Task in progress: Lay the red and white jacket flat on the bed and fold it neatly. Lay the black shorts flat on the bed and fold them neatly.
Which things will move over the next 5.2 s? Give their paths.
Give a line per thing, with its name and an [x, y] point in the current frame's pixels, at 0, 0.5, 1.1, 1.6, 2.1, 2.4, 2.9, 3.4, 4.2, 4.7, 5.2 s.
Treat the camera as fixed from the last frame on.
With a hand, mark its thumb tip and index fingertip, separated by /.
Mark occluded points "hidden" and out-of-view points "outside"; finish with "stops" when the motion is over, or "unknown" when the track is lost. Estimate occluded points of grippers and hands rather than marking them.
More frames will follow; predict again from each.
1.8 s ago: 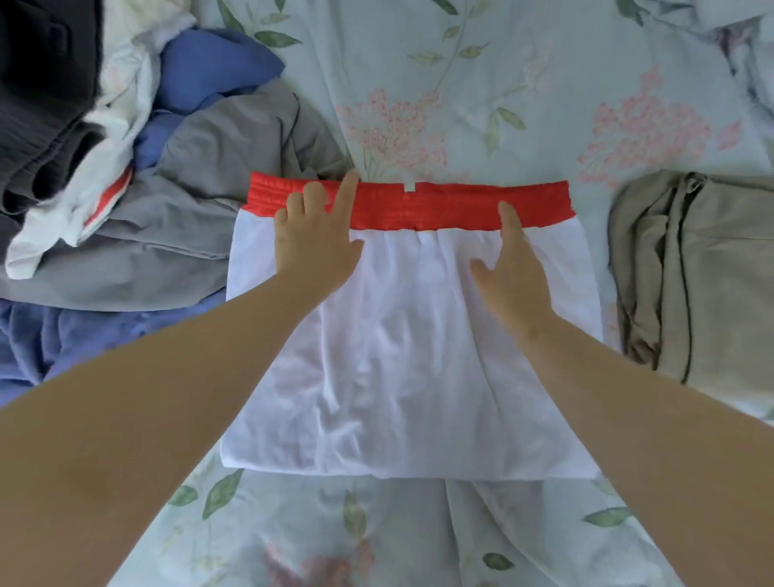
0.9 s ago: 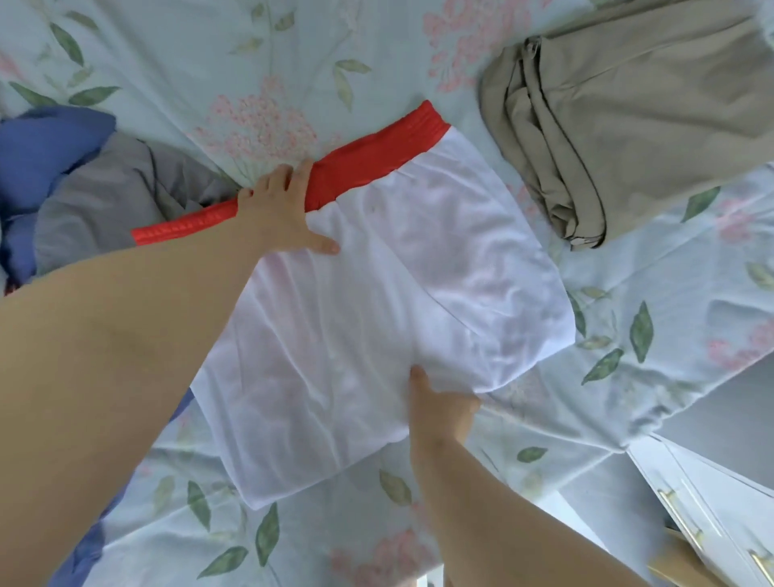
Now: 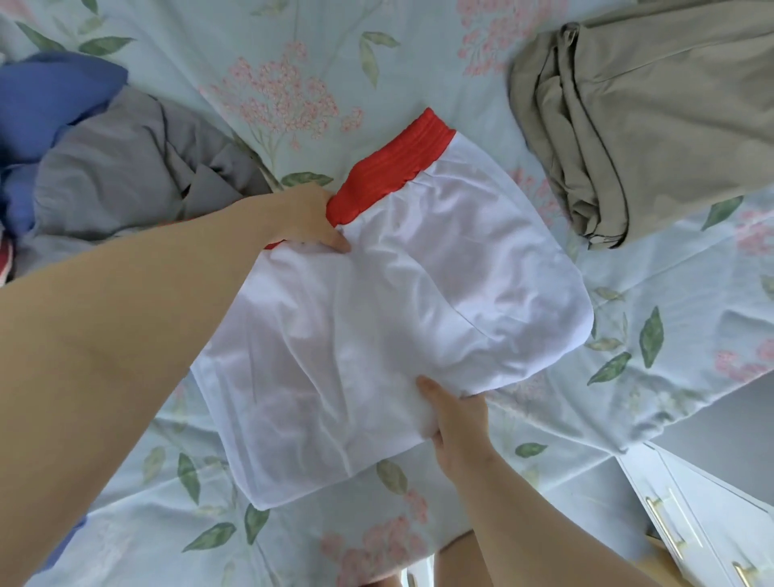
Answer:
white garment with red band: [381, 315] [371, 247] [421, 296] [433, 353] [448, 290] [546, 168] [633, 87] stops
left hand: [351, 248]/[336, 232] [263, 179]/[260, 152] [283, 379]/[310, 373] [347, 423]/[300, 434] [390, 373]/[373, 372] [597, 176]/[565, 185] [693, 73]/[660, 55] [337, 232]/[319, 172] outside outside outside
right hand: [415, 383]/[431, 366] [541, 240]/[521, 228] [567, 311]/[566, 319] [528, 343]/[545, 334] [599, 281]/[603, 264] outside outside [531, 154]/[501, 108] outside outside outside

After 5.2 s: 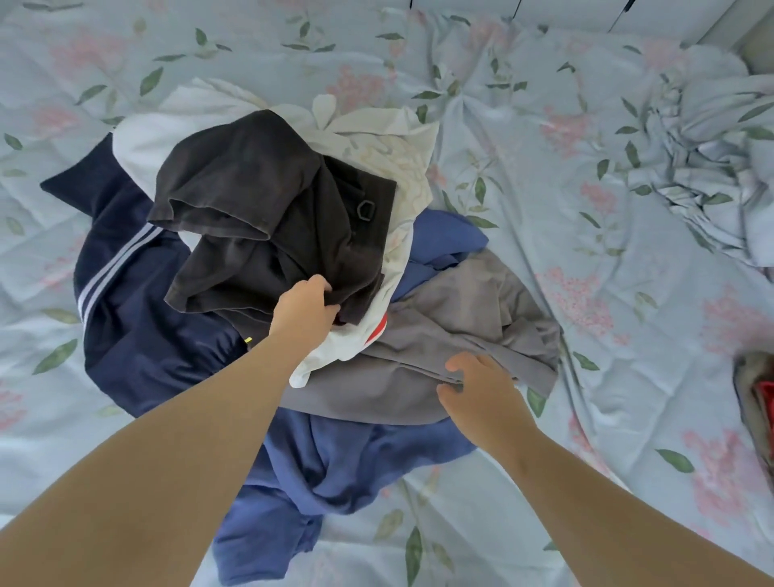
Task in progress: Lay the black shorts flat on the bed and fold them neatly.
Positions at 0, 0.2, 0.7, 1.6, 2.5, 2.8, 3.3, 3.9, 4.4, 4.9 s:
black shorts with yellow print: [278, 224] [276, 232] [441, 447] [629, 579] [655, 520] [633, 563] [618, 511] [560, 438] [579, 457] [602, 413]
left hand: [334, 299]/[324, 287] [335, 252]/[319, 269] unknown
right hand: [447, 378]/[445, 358] [456, 400]/[454, 370] outside outside outside outside outside outside outside outside

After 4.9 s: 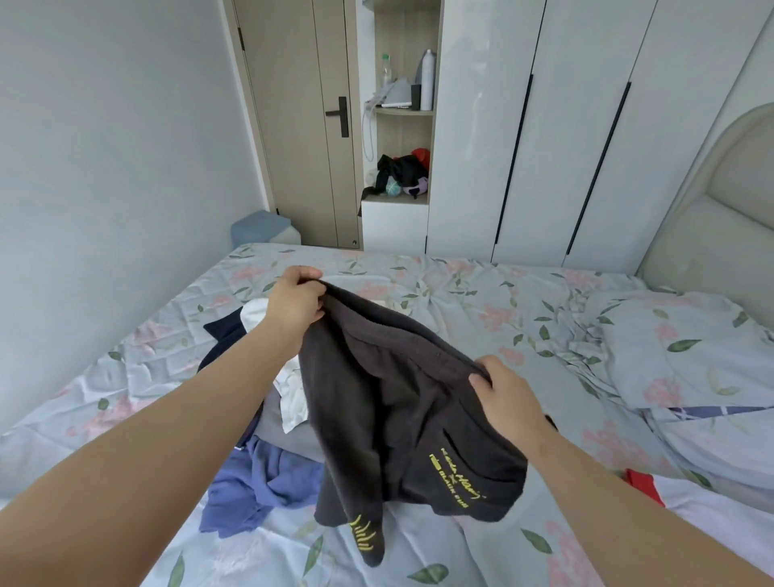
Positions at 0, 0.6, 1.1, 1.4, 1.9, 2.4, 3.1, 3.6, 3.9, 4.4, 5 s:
black shorts with yellow print: [399, 418] [453, 441] [439, 352] [432, 343] [425, 383] [413, 424] [419, 407] [429, 422] [428, 431] [409, 422] [447, 401]
left hand: [323, 287]/[326, 277] [414, 356]/[410, 348] [394, 219]/[393, 215] [380, 277]/[378, 265] [353, 268]/[372, 269] [370, 326]/[373, 294] [377, 292]/[362, 306] [445, 321]/[450, 327] [481, 382]/[470, 340] [371, 336]/[421, 309] [380, 325]/[383, 306]
right hand: [470, 368]/[470, 368] [447, 340]/[458, 329] [521, 229]/[519, 223] [547, 302]/[530, 279] [523, 259]/[522, 259] [474, 337]/[477, 292] [477, 318]/[492, 330] [468, 333]/[456, 334] [468, 336]/[450, 337] [449, 365]/[445, 339] [474, 304]/[488, 249]

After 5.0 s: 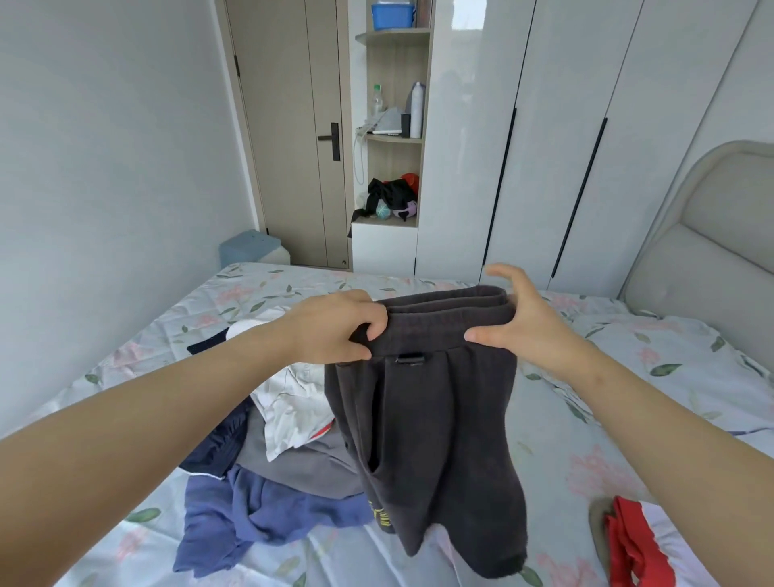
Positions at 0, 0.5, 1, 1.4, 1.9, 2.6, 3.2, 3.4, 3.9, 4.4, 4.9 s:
black shorts with yellow print: [435, 430] [464, 430] [488, 414] [498, 324] [460, 524] [459, 545] [461, 540] [461, 540] outside outside outside
left hand: [368, 353]/[371, 335] [403, 313]/[396, 289] [432, 320]/[428, 306] [443, 286]/[442, 269] [394, 553]/[404, 521] [421, 496]/[416, 472] outside/[429, 565] outside/[411, 571] outside [384, 539]/[384, 525] outside/[413, 586]
right hand: [461, 333]/[474, 279] [508, 335]/[488, 310] [509, 318]/[512, 298] [542, 292]/[551, 266] outside/[500, 570] [523, 537]/[532, 512] outside/[472, 586] outside outside [499, 550]/[499, 549] outside/[458, 586]

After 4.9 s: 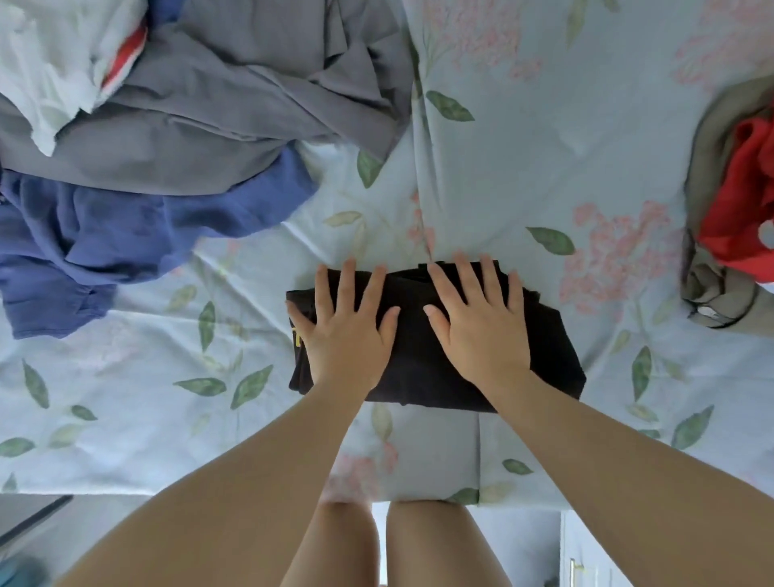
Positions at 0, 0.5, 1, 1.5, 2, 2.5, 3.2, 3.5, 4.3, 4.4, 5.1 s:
black shorts with yellow print: [423, 339] [413, 340] [423, 333] [413, 325] [411, 327] [452, 360] outside outside stops
left hand: [390, 313]/[374, 284] [328, 287]/[332, 284] [392, 343]/[378, 301] [367, 326]/[344, 285] [356, 328]/[322, 322] [377, 369]/[344, 338] outside outside outside outside [406, 308]/[394, 249]
right hand: [433, 305]/[441, 273] [517, 307]/[531, 315] [475, 263]/[469, 250] [439, 318]/[438, 282] [461, 327]/[525, 304] [595, 413]/[617, 388] outside outside outside outside [503, 285]/[507, 244]

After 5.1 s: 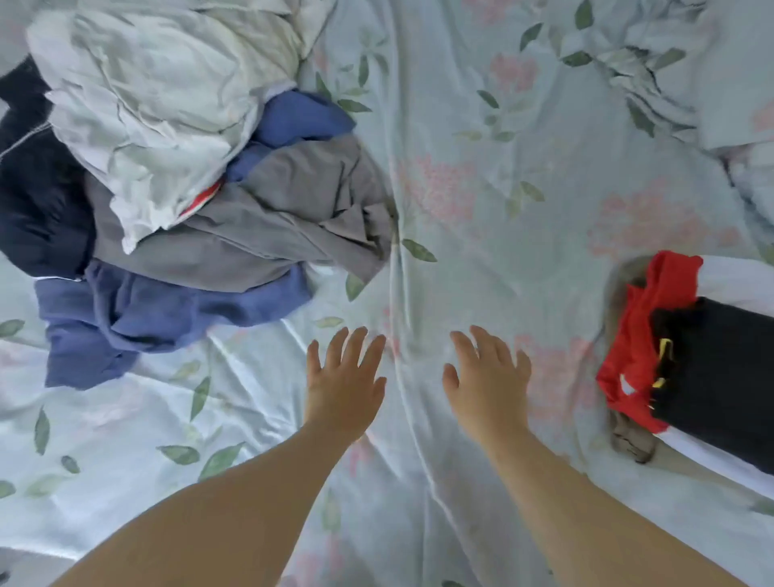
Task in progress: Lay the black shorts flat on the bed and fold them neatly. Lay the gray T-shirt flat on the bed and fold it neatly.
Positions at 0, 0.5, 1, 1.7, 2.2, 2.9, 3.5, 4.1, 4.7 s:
gray T-shirt: [272, 224] [272, 224] [292, 244] [380, 331] [429, 371] [383, 392] [395, 366] [407, 418] [394, 409]
left hand: [370, 403]/[366, 351] [237, 290]/[236, 262] [203, 293]/[207, 297] [265, 356]/[240, 334] unknown
right hand: [452, 393]/[457, 359] [309, 264]/[326, 232] [296, 275]/[298, 278] [433, 394]/[431, 429] unknown

